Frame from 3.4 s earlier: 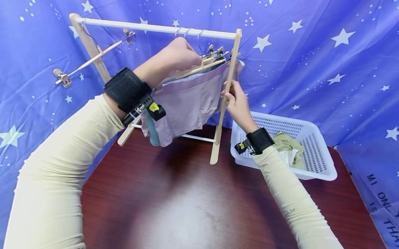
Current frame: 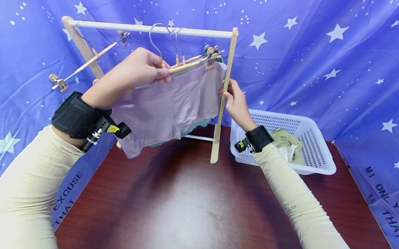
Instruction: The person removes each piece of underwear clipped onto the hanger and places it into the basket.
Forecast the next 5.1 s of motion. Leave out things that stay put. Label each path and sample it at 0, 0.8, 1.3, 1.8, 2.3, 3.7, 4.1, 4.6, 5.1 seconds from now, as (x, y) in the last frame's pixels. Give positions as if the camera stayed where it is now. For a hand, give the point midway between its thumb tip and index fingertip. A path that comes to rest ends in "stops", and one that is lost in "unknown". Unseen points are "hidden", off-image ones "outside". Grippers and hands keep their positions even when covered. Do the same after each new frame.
wooden clip hanger: (165, 72) (170, 89) (176, 114) (181, 134) (191, 152) (196, 150) stops
lilac underwear: (169, 111) (173, 124) (178, 142) (182, 156) (191, 169) (194, 170) stops
left hand: (175, 74) (181, 92) (186, 116) (191, 136) (200, 154) (205, 150) stops
right hand: (229, 85) (230, 85) (228, 87) (228, 87) (229, 86) (236, 104) (240, 134) (242, 140) (237, 145)

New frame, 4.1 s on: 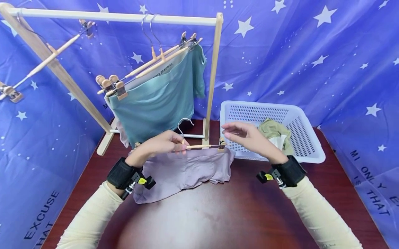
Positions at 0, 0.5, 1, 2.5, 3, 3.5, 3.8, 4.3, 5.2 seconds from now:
wooden clip hanger: (184, 147) (185, 148) (186, 147) (185, 148) (185, 148) (187, 149) (189, 149) (191, 150) (204, 159)
lilac underwear: (183, 172) (184, 172) (185, 172) (185, 171) (185, 171) (186, 172) (179, 176) (179, 176) (180, 180)
left hand: (192, 149) (193, 149) (194, 149) (193, 149) (194, 150) (196, 151) (197, 151) (199, 153) (211, 164)
right hand: (230, 131) (233, 137) (228, 143) (228, 140) (228, 141) (230, 141) (232, 141) (234, 139) (236, 128)

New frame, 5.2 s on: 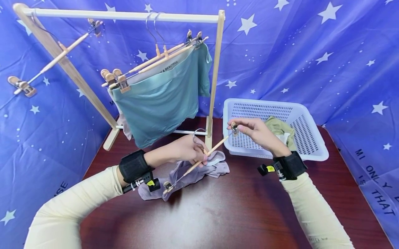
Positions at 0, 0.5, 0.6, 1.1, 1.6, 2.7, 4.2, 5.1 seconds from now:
wooden clip hanger: (206, 155) (211, 153) (211, 151) (211, 143) (216, 139) (215, 144) (219, 145) (221, 145)
lilac underwear: (182, 174) (183, 182) (183, 183) (185, 184) (183, 188) (182, 190) (182, 191) (186, 192)
left hand: (213, 159) (218, 158) (219, 155) (220, 145) (224, 141) (226, 144) (229, 147) (230, 147)
right hand: (238, 125) (234, 115) (235, 113) (226, 126) (201, 172) (198, 183) stops

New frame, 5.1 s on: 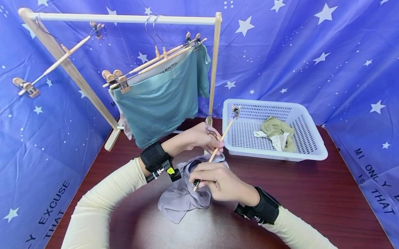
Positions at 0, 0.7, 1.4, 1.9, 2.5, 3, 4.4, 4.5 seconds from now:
wooden clip hanger: (219, 144) (219, 145) (217, 143) (213, 137) (199, 134) (193, 137) (188, 139) (188, 139)
left hand: (229, 146) (229, 148) (228, 144) (222, 139) (208, 136) (201, 139) (196, 141) (196, 141)
right hand: (198, 183) (195, 188) (194, 183) (199, 174) (202, 164) (196, 166) (190, 186) (191, 185)

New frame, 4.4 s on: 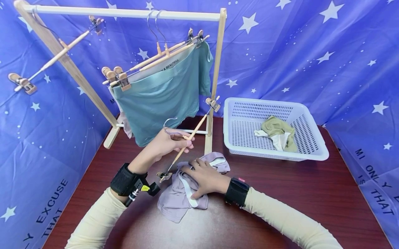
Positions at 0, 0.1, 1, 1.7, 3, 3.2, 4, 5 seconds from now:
lilac underwear: (188, 187) (188, 188) (192, 189) (202, 194) (216, 177) (225, 165) (271, 102) (254, 111)
right hand: (191, 185) (191, 185) (195, 183) (202, 184) (222, 167) (232, 154) (281, 90) (262, 98)

